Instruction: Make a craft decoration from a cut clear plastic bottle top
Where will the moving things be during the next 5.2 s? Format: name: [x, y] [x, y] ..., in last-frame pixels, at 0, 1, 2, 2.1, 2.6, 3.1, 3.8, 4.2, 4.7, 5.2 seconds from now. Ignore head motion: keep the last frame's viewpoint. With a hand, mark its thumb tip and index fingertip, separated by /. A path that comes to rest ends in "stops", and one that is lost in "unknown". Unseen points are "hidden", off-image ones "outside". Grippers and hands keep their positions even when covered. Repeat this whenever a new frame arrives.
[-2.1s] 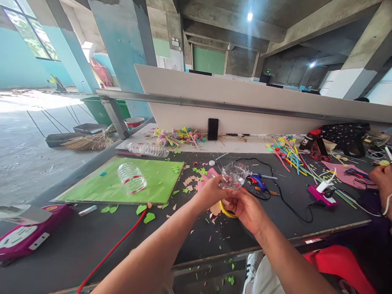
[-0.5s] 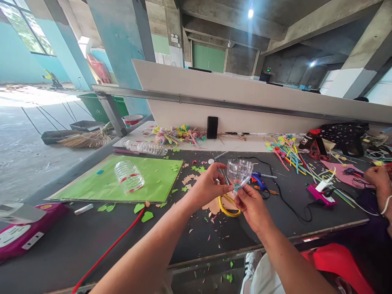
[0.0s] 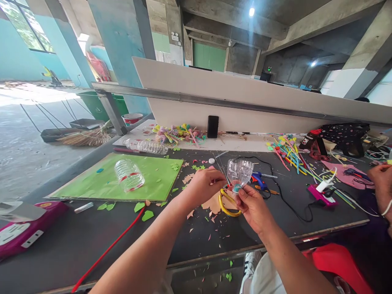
cut clear plastic bottle top with blue cap: [239, 175] [241, 177] [237, 177] [235, 178] [234, 182] stops
left hand: [225, 182]/[225, 187] [234, 187]/[228, 187] [222, 181]/[224, 180] [220, 181]/[227, 167] [217, 189]/[227, 176] [213, 191]/[219, 186] [210, 192]/[221, 175] [208, 192]/[217, 179] [201, 194]/[205, 191] [217, 196]/[202, 197]
right hand: [238, 190]/[234, 184] [243, 189]/[235, 190] [238, 189]/[230, 188] [237, 190]/[229, 189] [235, 195]/[226, 194] stops

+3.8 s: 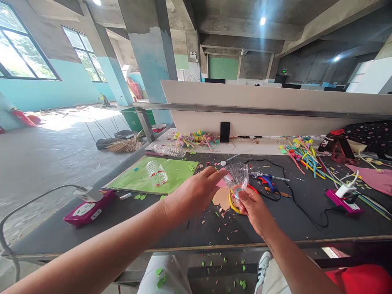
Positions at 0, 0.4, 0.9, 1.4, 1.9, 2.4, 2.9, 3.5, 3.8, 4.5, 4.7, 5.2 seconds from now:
left hand: [217, 186]/[227, 172] [216, 186]/[224, 175] [210, 188]/[214, 186] [223, 190]/[212, 190] [224, 194]/[211, 193] [208, 193]/[214, 196] [213, 196]/[216, 201] [223, 179]/[221, 184] [226, 180]/[222, 183] [220, 179]/[221, 182] [221, 179]/[220, 182] [223, 184]/[226, 179]
right hand: [239, 191]/[232, 191] [239, 190]/[233, 190] [238, 191]/[233, 190] [237, 191]/[232, 191] [237, 191]/[232, 192] [238, 190]/[235, 192] [237, 190]/[234, 190] [235, 193]/[231, 192] [235, 192]/[231, 192] [239, 192]/[232, 189] [243, 192]/[234, 189] [244, 197]/[228, 197]

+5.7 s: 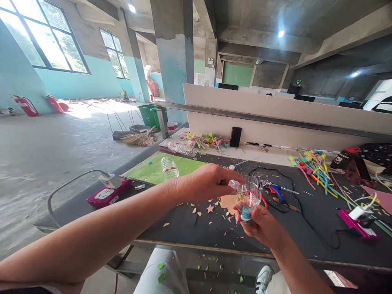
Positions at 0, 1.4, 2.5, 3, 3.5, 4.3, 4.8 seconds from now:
cut clear plastic bottle top with blue cap: [248, 198] [236, 211] [238, 205] [233, 207] [226, 215] [237, 206] [257, 180]
left hand: [233, 191]/[245, 184] [227, 197]/[228, 200] [223, 190]/[226, 186] [223, 190]/[221, 191] [216, 199]/[215, 201] [227, 188]/[229, 189] [252, 194]/[256, 190]
right hand: [255, 208]/[236, 207] [246, 217]/[229, 216] [241, 214]/[234, 201] [240, 216]/[235, 200] [234, 221]/[228, 203] [242, 216]/[233, 206] [255, 192]/[250, 190]

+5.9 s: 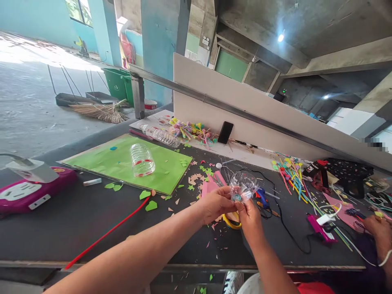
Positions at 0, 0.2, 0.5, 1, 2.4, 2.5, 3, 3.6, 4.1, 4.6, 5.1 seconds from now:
cut clear plastic bottle top with blue cap: [241, 189] [243, 190] [244, 194] [252, 219] [244, 196] [244, 195] [242, 191] [243, 188] [248, 199] stops
left hand: [239, 206]/[242, 190] [239, 206]/[243, 193] [242, 212]/[247, 198] [244, 237]/[256, 217] [241, 212]/[246, 180] [241, 211]/[246, 179] [239, 208]/[241, 176] [239, 203]/[241, 176] [233, 203]/[241, 185] [227, 201]/[241, 187] [225, 200]/[242, 185]
right hand: [238, 201]/[236, 192] [238, 203]/[236, 192] [247, 206]/[242, 194] [248, 197]/[243, 197] [263, 175]/[251, 171] [260, 178]/[249, 172] [249, 183]/[248, 185] [255, 185]/[250, 185] [262, 188]/[256, 187] [258, 190]/[254, 194] [254, 190]/[252, 183]

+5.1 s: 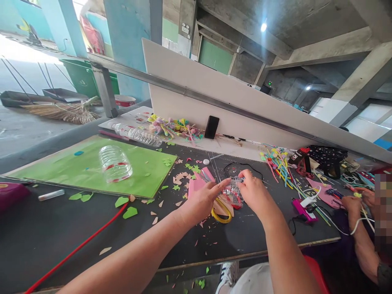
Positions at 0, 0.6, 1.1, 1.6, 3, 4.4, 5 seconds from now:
left hand: [212, 197]/[228, 179] [213, 203]/[228, 182] [217, 203]/[230, 183] [218, 203]/[231, 183] [224, 212]/[226, 177] [221, 208]/[228, 181] [221, 206]/[226, 177]
right hand: [240, 183]/[239, 176] [233, 190]/[234, 171] [240, 187]/[235, 170] [241, 189]/[234, 186] [249, 192]/[230, 184] [253, 184]/[244, 182] [250, 186]/[246, 176]

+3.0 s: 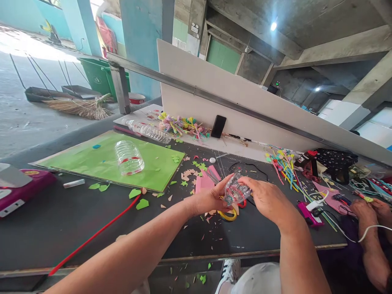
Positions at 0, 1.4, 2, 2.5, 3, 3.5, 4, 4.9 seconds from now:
cut clear plastic bottle top with blue cap: [236, 191] [238, 190] [237, 187] [225, 169] [219, 164] [217, 164] [219, 166] [224, 168]
left hand: [231, 209]/[232, 176] [228, 206]/[235, 179] [229, 203]/[233, 176] [222, 188]/[222, 162] [221, 177]/[214, 157] [219, 176]/[212, 154] [221, 181]/[216, 155] [221, 189]/[222, 156]
right hand: [256, 191]/[237, 182] [261, 183]/[252, 181] [258, 186]/[254, 175] [237, 184]/[230, 177] [219, 175]/[223, 163] [230, 170]/[225, 168] [229, 174]/[224, 169] [219, 182]/[220, 172]

